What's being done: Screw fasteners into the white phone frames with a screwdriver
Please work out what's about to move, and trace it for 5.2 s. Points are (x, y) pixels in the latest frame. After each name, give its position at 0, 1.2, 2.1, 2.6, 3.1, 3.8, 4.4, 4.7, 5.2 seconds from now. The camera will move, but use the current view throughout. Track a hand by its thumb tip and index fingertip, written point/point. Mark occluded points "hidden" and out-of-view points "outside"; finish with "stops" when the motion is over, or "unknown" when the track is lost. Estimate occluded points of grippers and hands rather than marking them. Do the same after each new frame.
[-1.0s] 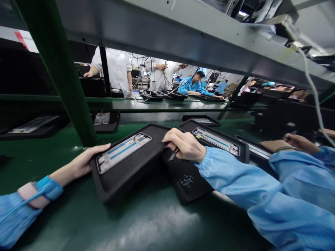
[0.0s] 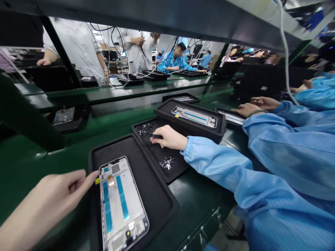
black tweezers: (156, 137) (120, 145) (123, 149) (117, 158) (116, 164) (113, 159) (114, 152) (126, 138) (115, 146)
left hand: (98, 179)/(74, 198) (111, 169)/(114, 166) (104, 169)/(108, 163) (104, 171)/(104, 175) (103, 171)/(104, 176) (107, 174)/(111, 176) (109, 173)/(110, 178) (104, 171)/(106, 176) (102, 166)/(104, 175)
right hand: (152, 142)/(151, 143) (112, 158)/(112, 159) (117, 157)/(117, 161) (114, 164)/(117, 166) (115, 168)/(115, 167) (114, 166)/(114, 168) (113, 166)/(114, 166) (113, 134)/(118, 152) (106, 159)/(110, 156)

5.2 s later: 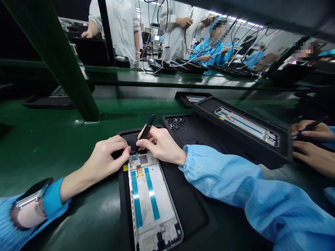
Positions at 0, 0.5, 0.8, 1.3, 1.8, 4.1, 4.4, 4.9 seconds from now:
black tray with white phone frame: (160, 190) (160, 190) (160, 190) (160, 190) (160, 190) (131, 98) (127, 91) (121, 91)
black tray with white phone frame: (194, 98) (194, 98) (194, 98) (194, 98) (194, 98) (184, 97) (180, 98) (157, 96)
left hand: (130, 148)/(130, 157) (131, 148)/(131, 157) (131, 147)/(130, 156) (131, 148)/(130, 156) (131, 149)/(130, 156) (122, 115)/(124, 112) (126, 115)/(127, 104) (120, 105)/(120, 100)
right hand: (136, 142)/(139, 140) (135, 142)/(140, 140) (135, 143)/(138, 143) (135, 142)/(139, 141) (135, 142)/(138, 143) (166, 95)/(166, 95) (159, 103)/(162, 100) (164, 112)/(165, 107)

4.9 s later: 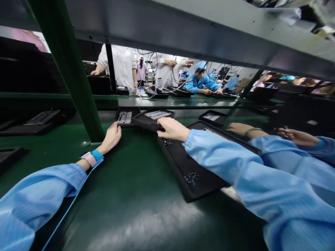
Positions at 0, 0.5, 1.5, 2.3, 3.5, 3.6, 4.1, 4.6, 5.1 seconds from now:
black tray with white phone frame: (127, 117) (118, 120) stops
black tray with white phone frame: (153, 119) (136, 196) (159, 204) (164, 204) stops
black tweezers: hidden (173, 242) (176, 138) (172, 132) (155, 151) (155, 152) (154, 147) (146, 163) (142, 168)
right hand: (160, 131)/(160, 127) (174, 234)/(170, 224) (174, 142)/(170, 143) (166, 142)/(164, 142) (146, 159)/(145, 161) (147, 158)/(145, 160) (150, 157)/(149, 159) (145, 168)/(145, 170) (145, 171)/(143, 170)

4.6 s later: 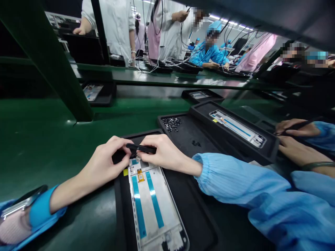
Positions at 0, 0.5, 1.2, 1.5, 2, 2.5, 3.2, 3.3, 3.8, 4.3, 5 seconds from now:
black tray with white phone frame: (161, 195) (161, 195) (161, 195) (161, 195) (161, 195) (161, 195) (161, 195) (161, 195) (161, 195) (148, 175) (112, 92)
black tray with white phone frame: (202, 96) (202, 96) (202, 96) (202, 96) (202, 96) (202, 96) (202, 96) (202, 96) (202, 96) (202, 96) (182, 94)
black tweezers: (141, 149) (137, 153) (138, 141) (136, 140) (152, 134) (146, 133) (146, 132) (145, 133) (142, 138) (157, 118) hidden
left hand: (129, 154)/(133, 148) (130, 157)/(134, 157) (131, 161)/(134, 165) (133, 162)/(133, 167) (129, 156)/(127, 165) (129, 153)/(127, 163) (129, 153)/(127, 162) (129, 152)/(128, 162) (128, 150)/(127, 159) (144, 207)/(139, 216) (114, 113)/(114, 111)
right hand: (140, 153)/(140, 156) (140, 157)/(138, 156) (141, 152)/(138, 154) (140, 155)/(139, 156) (135, 138)/(137, 144) (132, 146)/(139, 145) (134, 143)/(139, 144) (134, 145)/(138, 145) (132, 148)/(137, 149) (144, 119)/(149, 128) (170, 99)/(172, 96)

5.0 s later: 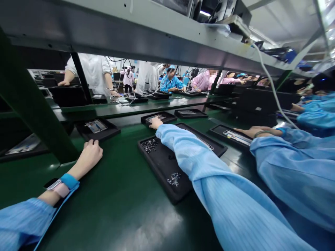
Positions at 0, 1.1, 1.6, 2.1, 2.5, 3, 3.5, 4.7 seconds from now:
black tray with white phone frame: (97, 130) (90, 133) stops
black tray with white phone frame: (159, 119) (110, 173) (123, 189) (139, 208) stops
black tweezers: hidden (136, 206) (158, 139) (152, 145) (151, 147) (144, 146) (128, 148) (127, 161)
left hand: (100, 148)/(100, 145) (102, 150)/(112, 162) unknown
right hand: (149, 125)/(151, 122) (142, 180)/(132, 183) (153, 144)/(152, 146) (149, 150)/(146, 150) (148, 151)/(147, 151) (147, 149)/(146, 149) (118, 168)/(121, 165) (120, 172)/(118, 174)

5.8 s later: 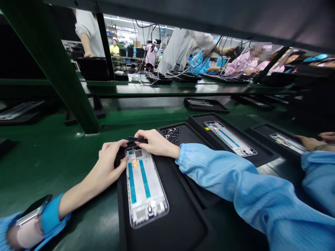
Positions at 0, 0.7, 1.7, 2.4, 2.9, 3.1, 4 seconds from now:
black tweezers: (138, 140) (137, 151) (128, 164) (137, 144) (152, 131) (144, 136) (142, 138)
left hand: (126, 156)/(128, 144) (127, 161)/(129, 153) (130, 162)/(132, 160) (128, 162)/(131, 166) (124, 157)/(129, 162) stops
right hand: (139, 143)/(136, 143) (138, 157)/(137, 156) (137, 162)/(135, 159) (139, 155)/(136, 156) (141, 128)/(140, 144) (130, 146)/(135, 144) (132, 147)/(136, 149)

